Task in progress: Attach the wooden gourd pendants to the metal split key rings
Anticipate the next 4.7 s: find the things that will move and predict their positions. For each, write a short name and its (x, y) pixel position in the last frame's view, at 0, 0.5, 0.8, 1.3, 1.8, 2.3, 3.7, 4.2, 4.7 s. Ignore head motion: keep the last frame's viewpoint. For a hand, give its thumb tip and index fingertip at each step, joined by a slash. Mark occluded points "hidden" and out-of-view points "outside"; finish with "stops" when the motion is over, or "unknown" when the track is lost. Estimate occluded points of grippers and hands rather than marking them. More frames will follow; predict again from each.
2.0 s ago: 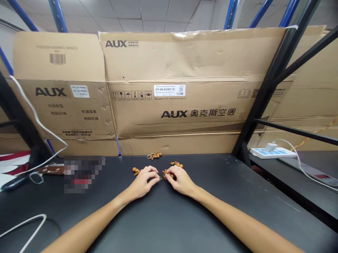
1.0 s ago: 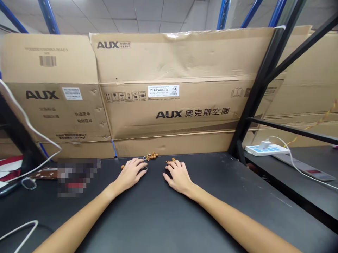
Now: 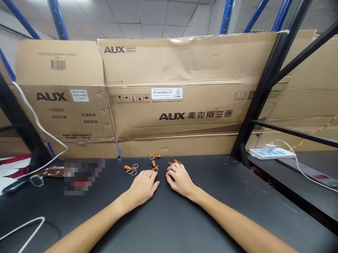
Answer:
wooden gourd pendant: (128, 169) (136, 166) (141, 164) (162, 171) hidden hidden hidden hidden hidden
wooden gourd pendant: (154, 165) (151, 168) (151, 168) (151, 168) (156, 175) (162, 183) stops
metal split key ring: (147, 159) (147, 159) (147, 159) (156, 174) (161, 188) (156, 186) (156, 184) hidden hidden
left hand: (158, 181)/(158, 174) (124, 172)/(131, 169) (142, 165)/(144, 163) (155, 181)/(157, 176) (158, 191)/(161, 192) (156, 188)/(155, 188) (156, 188)/(154, 188) (156, 185)/(156, 189) (157, 184)/(156, 190)
right hand: (167, 174)/(167, 177) (163, 183)/(160, 182) (162, 183)/(158, 178) (168, 171)/(166, 173) (165, 184)/(154, 179) (166, 184)/(163, 185) (164, 184)/(160, 185) stops

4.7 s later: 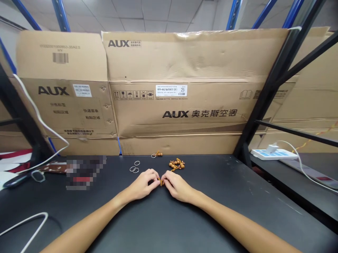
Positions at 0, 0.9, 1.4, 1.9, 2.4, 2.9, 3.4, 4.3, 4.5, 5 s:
wooden gourd pendant: (162, 182) (160, 181) (161, 185) (163, 183) (166, 181) (166, 174) hidden hidden hidden hidden
wooden gourd pendant: (160, 154) (160, 154) (160, 154) (160, 154) (160, 154) (160, 154) (160, 154) (160, 179) stops
metal split key ring: hidden hidden hidden hidden (160, 181) hidden hidden (142, 170) stops
metal split key ring: (153, 156) (153, 156) (153, 156) (153, 156) (153, 156) (153, 156) (153, 156) (162, 180) stops
left hand: (160, 181)/(158, 188) (161, 183)/(154, 190) (160, 182)/(156, 189) (161, 186)/(156, 191) (159, 182)/(160, 188) (152, 175)/(150, 179) (157, 174)/(157, 169) (159, 185)/(164, 178) (159, 183)/(163, 178) (159, 181)/(162, 178)
right hand: (166, 181)/(162, 183) (165, 182)/(162, 185) (164, 183)/(161, 186) (164, 182)/(162, 184) (164, 182)/(165, 184) (166, 175)/(166, 177) (166, 177)/(167, 179) (166, 180)/(164, 181) (166, 179)/(166, 182) (165, 181)/(164, 184)

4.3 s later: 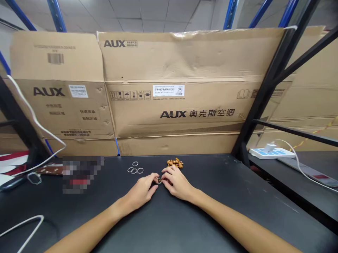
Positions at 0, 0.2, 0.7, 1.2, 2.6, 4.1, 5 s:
left hand: (157, 186)/(162, 179) (157, 184)/(161, 179) (157, 182)/(160, 179) (159, 185)/(160, 185) (159, 186)/(160, 184) (158, 187)/(159, 186) (153, 177)/(152, 183)

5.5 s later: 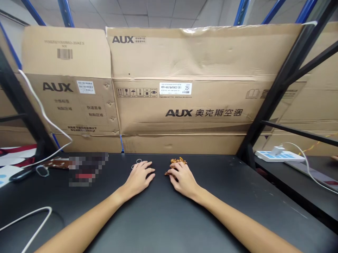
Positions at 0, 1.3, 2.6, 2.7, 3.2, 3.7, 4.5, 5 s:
wooden gourd pendant: (168, 173) (182, 169) (182, 169) (180, 169) (170, 173) (169, 176) (165, 179) (165, 178)
metal split key ring: hidden (139, 165) hidden hidden hidden (159, 178) (158, 175) (161, 177)
left hand: (154, 174)/(155, 171) (160, 183)/(160, 171) (160, 183)/(160, 170) (159, 181)/(156, 167) (158, 181)/(162, 175) (158, 178)/(159, 183) (159, 176)/(160, 179) (160, 176)/(163, 181)
right hand: (171, 175)/(167, 174) (162, 189)/(162, 170) (164, 184)/(163, 172) (170, 176)/(168, 169) (176, 174)/(171, 173) (172, 175)/(170, 177) (168, 177)/(166, 179) (166, 178)/(167, 180)

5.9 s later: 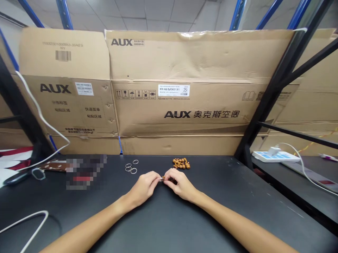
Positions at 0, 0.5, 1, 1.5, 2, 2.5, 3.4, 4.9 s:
left hand: (159, 178)/(162, 182) (161, 180)/(164, 185) (161, 179)/(163, 184) (164, 183)/(161, 190) (163, 181)/(161, 188) (162, 181)/(162, 188) (163, 179)/(160, 186) (163, 185)/(162, 187)

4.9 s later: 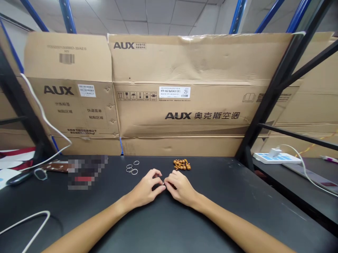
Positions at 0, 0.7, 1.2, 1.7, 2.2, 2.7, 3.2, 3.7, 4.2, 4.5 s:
wooden gourd pendant: hidden hidden hidden hidden hidden hidden (172, 172) (167, 176) (167, 178) (168, 179)
wooden gourd pendant: hidden hidden (163, 175) (161, 156) stops
metal split key ring: (135, 171) (135, 171) (135, 171) (135, 171) (135, 171) (138, 171) (147, 174) (156, 178) stops
metal split key ring: hidden hidden (159, 180) (157, 158) stops
left hand: (164, 186)/(163, 188) (162, 185)/(163, 188) (160, 184)/(158, 186) (158, 182)/(159, 173) (158, 182)/(159, 173) (158, 182)/(156, 172) (157, 181)/(156, 170) (156, 178)/(158, 178) (153, 172)/(156, 178) (154, 172)/(155, 178)

